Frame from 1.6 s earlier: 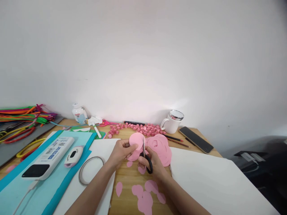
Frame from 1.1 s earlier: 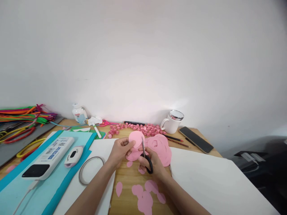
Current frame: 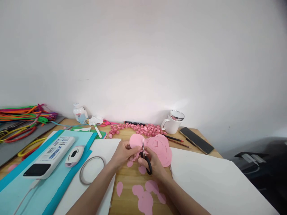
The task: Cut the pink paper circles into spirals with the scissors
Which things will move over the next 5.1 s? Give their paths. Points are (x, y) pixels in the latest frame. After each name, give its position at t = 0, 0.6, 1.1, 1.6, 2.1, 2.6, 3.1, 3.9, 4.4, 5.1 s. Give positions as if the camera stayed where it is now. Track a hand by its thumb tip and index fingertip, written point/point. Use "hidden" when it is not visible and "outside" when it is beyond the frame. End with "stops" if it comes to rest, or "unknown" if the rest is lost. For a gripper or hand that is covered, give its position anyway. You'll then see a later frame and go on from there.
left hand: (142, 147)/(135, 154) (140, 146)/(136, 150) (138, 141)/(134, 148) (140, 148)/(135, 152) (140, 145)/(133, 151) (138, 143)/(132, 149) (140, 142)/(136, 151) (141, 144)/(134, 151) (138, 141)/(132, 148) (142, 144)/(138, 155)

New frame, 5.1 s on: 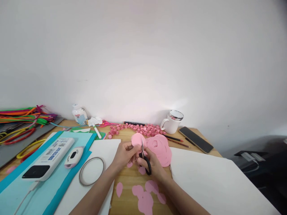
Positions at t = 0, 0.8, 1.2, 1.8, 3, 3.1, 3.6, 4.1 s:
left hand: (141, 144)/(137, 155) (141, 145)/(136, 154) (138, 141)/(134, 152) (143, 145)/(137, 156) (139, 141)/(135, 150) (141, 143)/(137, 151) (141, 144)/(134, 155) (138, 142)/(133, 151)

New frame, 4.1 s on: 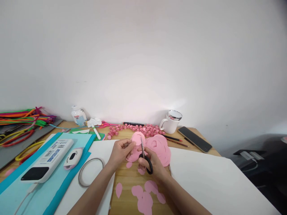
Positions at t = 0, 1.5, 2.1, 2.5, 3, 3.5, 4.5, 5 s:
black-handled scissors: (144, 155) (143, 157) (143, 157) (143, 157) (143, 157) (143, 157) (156, 147) (158, 144)
pink paper circle: (139, 140) (139, 141) (139, 141) (139, 141) (142, 142) (140, 146) (152, 148) (154, 156)
left hand: (137, 142)/(132, 151) (141, 146)/(137, 155) (138, 143)/(133, 152) (138, 143)/(134, 152) (140, 145)/(135, 154) (136, 141)/(133, 149) (141, 154)/(138, 158) (138, 160)/(137, 149)
right hand: (137, 159)/(138, 153) (135, 163)/(138, 158) (135, 163)/(137, 158) (134, 163)/(137, 159) (135, 161)/(139, 153) (135, 162)/(137, 156) (149, 144)/(151, 147) (150, 143)/(151, 146)

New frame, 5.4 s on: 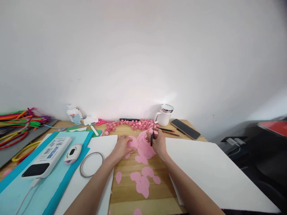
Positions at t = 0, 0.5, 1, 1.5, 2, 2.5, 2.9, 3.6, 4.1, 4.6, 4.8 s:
black-handled scissors: (153, 134) (150, 135) (150, 135) (148, 137) (149, 138) (139, 147) stops
pink paper circle: (146, 140) (148, 135) (153, 134) stops
pink paper circle: (132, 143) (132, 143) (133, 144) (127, 134) (136, 137) (129, 131) stops
left hand: (134, 149)/(133, 142) (133, 149)/(134, 140) (135, 151)/(134, 140) (125, 134)/(125, 137) (141, 143)/(138, 150) (136, 135)/(134, 146) (137, 135)/(134, 145) (136, 136)/(133, 144) (135, 137)/(133, 139) stops
right hand: (147, 132)/(151, 130) (146, 131)/(145, 133) (145, 131)/(144, 134) (141, 136)/(141, 135) (139, 139)/(142, 136) (133, 155)/(134, 148) (134, 152)/(135, 147) (133, 149)/(136, 148) stops

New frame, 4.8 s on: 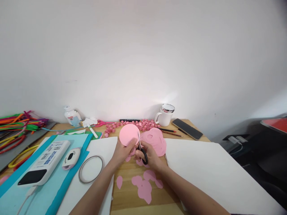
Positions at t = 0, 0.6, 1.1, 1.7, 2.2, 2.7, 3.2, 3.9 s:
left hand: (136, 139)/(134, 143) (136, 141)/(134, 147) (136, 141)/(131, 150) (137, 141)/(130, 152) (136, 140)/(129, 151) (134, 136)/(132, 149) (137, 141)/(131, 151) (135, 137)/(131, 146)

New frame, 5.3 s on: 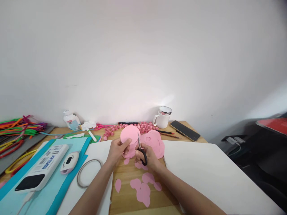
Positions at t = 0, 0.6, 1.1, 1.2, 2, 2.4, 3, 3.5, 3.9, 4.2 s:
right hand: (134, 152)/(137, 152) (134, 152)/(139, 148) (134, 152)/(138, 151) (133, 154)/(137, 152) (133, 154)/(136, 146) (134, 153)/(136, 145) (132, 155)/(135, 145) (133, 154)/(136, 144) (134, 152)/(136, 144) (132, 155)/(134, 146)

